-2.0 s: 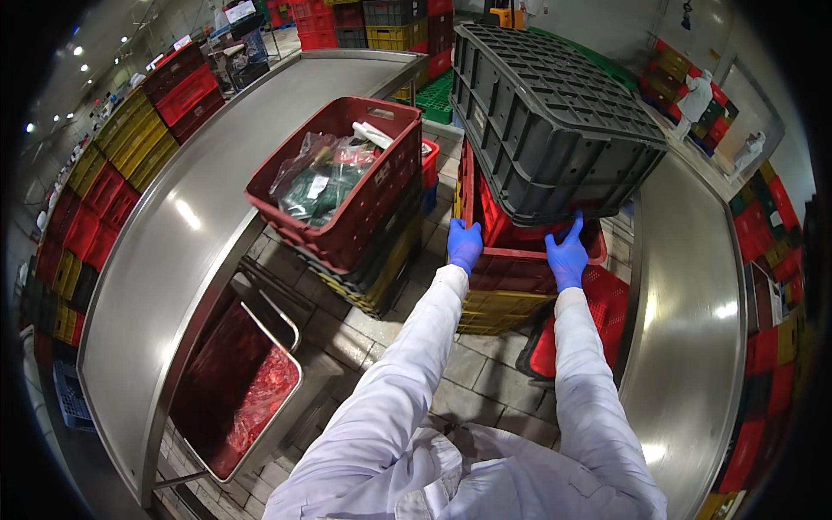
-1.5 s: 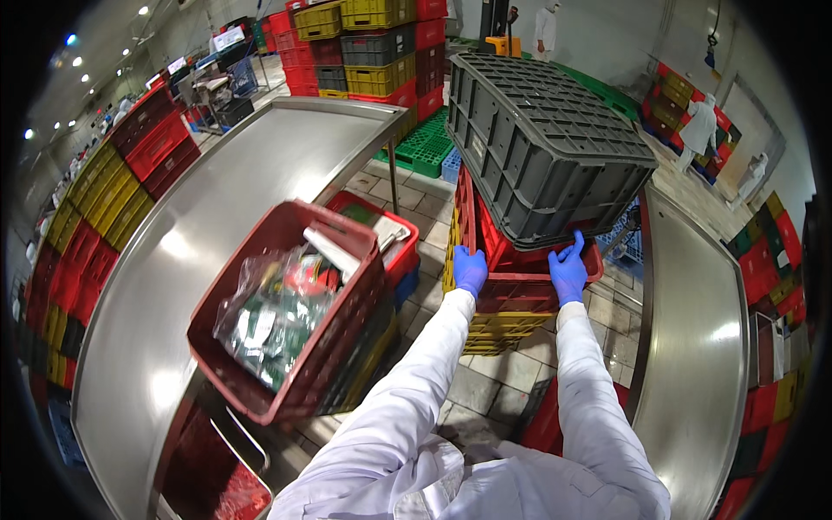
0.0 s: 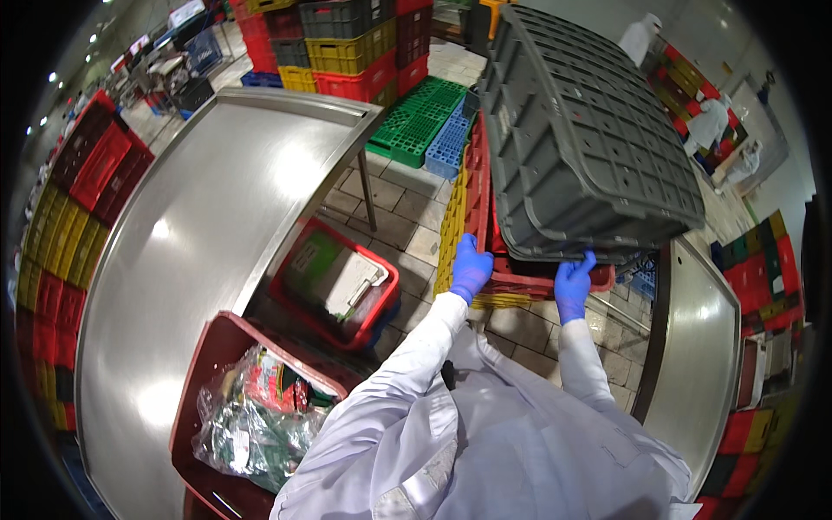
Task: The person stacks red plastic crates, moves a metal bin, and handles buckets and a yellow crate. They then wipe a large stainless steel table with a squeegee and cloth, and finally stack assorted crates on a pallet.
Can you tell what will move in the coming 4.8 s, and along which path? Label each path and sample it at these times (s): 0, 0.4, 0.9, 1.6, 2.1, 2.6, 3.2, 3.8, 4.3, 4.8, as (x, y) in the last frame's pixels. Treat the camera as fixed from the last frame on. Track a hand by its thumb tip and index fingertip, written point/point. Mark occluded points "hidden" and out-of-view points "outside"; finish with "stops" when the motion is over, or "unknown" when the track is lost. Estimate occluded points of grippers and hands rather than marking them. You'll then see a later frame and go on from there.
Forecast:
tall stack of yellow, red and grey crates: (546, 221) (542, 230) (549, 214) (514, 155) (489, 162) (440, 167) (444, 172) (449, 168) (456, 160) (544, 161)
short stack of red and maroon crates: hidden hidden hidden (583, 165) (583, 165) (584, 160) (605, 185) (654, 198) stops
left hand: (486, 254)/(475, 240) (486, 294)/(475, 276) (493, 276)/(482, 261) (465, 217)/(458, 202) (472, 203)/(444, 184) (438, 243)/(436, 246) (441, 233)/(428, 229) (449, 230)/(422, 224) (446, 225)/(421, 217) (509, 218)/(482, 194)
right hand: (566, 262)/(585, 248) (556, 306)/(569, 291) (559, 278)/(570, 270) (534, 163)/(540, 141) (585, 168)/(589, 163) (584, 197)/(590, 191) (589, 214)/(599, 209) (583, 172)/(586, 174) (574, 149)/(566, 134) (582, 175)/(581, 159)

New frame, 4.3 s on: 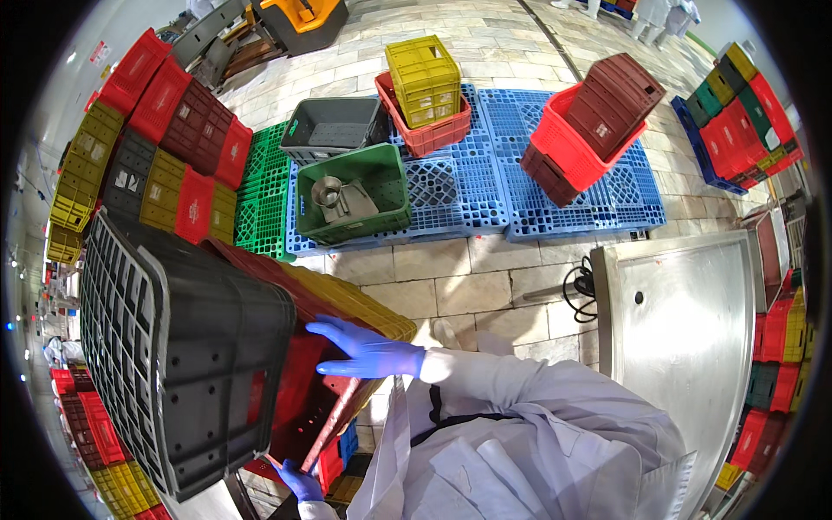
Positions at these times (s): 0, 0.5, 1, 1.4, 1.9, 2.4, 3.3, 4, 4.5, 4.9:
tall stack of yellow, red and grey crates: (273, 344) (311, 370) (375, 379) (461, 397) (486, 425) (499, 410) (495, 233) (484, 95) (488, 96) (470, 106)
left hand: (290, 461)/(275, 449) (321, 463)/(287, 449) (356, 476)/(334, 456) (384, 489)/(372, 472) (418, 494)/(404, 478) (419, 470)/(404, 455) (415, 318)/(406, 293) (395, 94)/(386, 90) (420, 79)/(417, 79) (374, 116)/(378, 119)
right hand: (328, 368)/(315, 325) (385, 352)/(372, 324) (495, 441)/(498, 418) (540, 484)/(543, 469) unknown

